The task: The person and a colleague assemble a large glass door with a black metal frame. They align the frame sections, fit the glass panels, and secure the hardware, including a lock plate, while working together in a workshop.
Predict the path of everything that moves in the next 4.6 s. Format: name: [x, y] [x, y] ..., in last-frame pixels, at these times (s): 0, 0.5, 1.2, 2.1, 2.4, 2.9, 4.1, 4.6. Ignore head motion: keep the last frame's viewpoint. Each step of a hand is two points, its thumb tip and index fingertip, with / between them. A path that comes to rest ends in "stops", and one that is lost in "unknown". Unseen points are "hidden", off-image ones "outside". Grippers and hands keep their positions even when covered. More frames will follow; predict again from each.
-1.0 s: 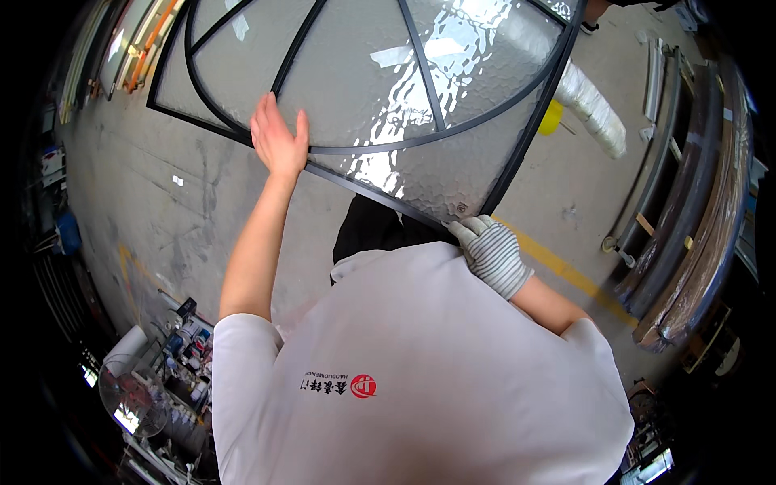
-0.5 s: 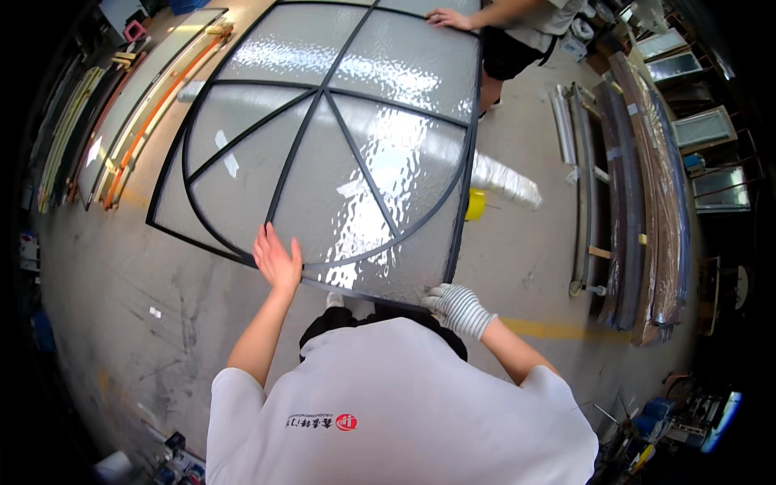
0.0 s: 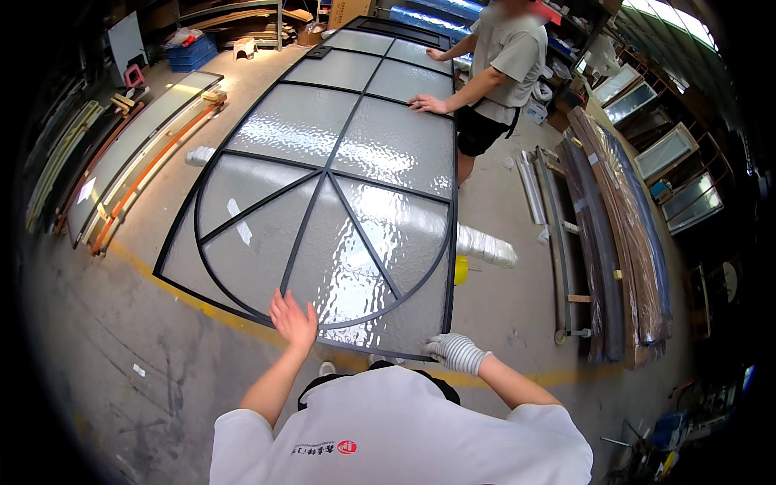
small dark utility knife: [429, 343] [415, 347] [392, 342] [431, 345] [430, 356] [396, 346] [284, 358] [217, 316]
left hand: [309, 306]/[288, 292] [312, 306]/[290, 292] [310, 307]/[287, 292] [300, 306]/[280, 291] [296, 306]/[278, 292] [336, 345]/[349, 343] [102, 413]/[103, 416] [120, 310]/[117, 299]
right hand: [434, 355]/[429, 351] [422, 348]/[420, 350] [400, 345]/[398, 340] [446, 353]/[436, 350] [443, 359]/[432, 355] [411, 348]/[402, 343] [291, 363]/[287, 357] [226, 321]/[221, 315]

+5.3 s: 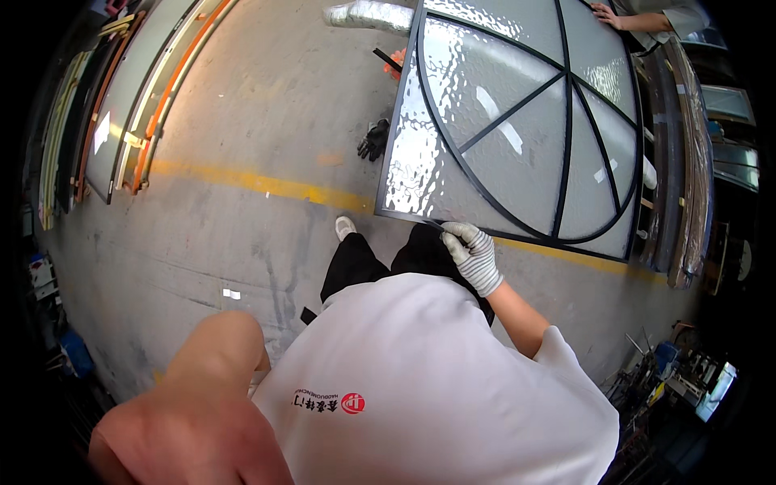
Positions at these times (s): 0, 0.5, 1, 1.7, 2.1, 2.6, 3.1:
small dark utility knife: [438, 227] [398, 231] [396, 220] stops
right hand: [445, 239]/[443, 231] [418, 247]/[410, 233] [407, 240]/[404, 222] [411, 240]/[402, 222] stops

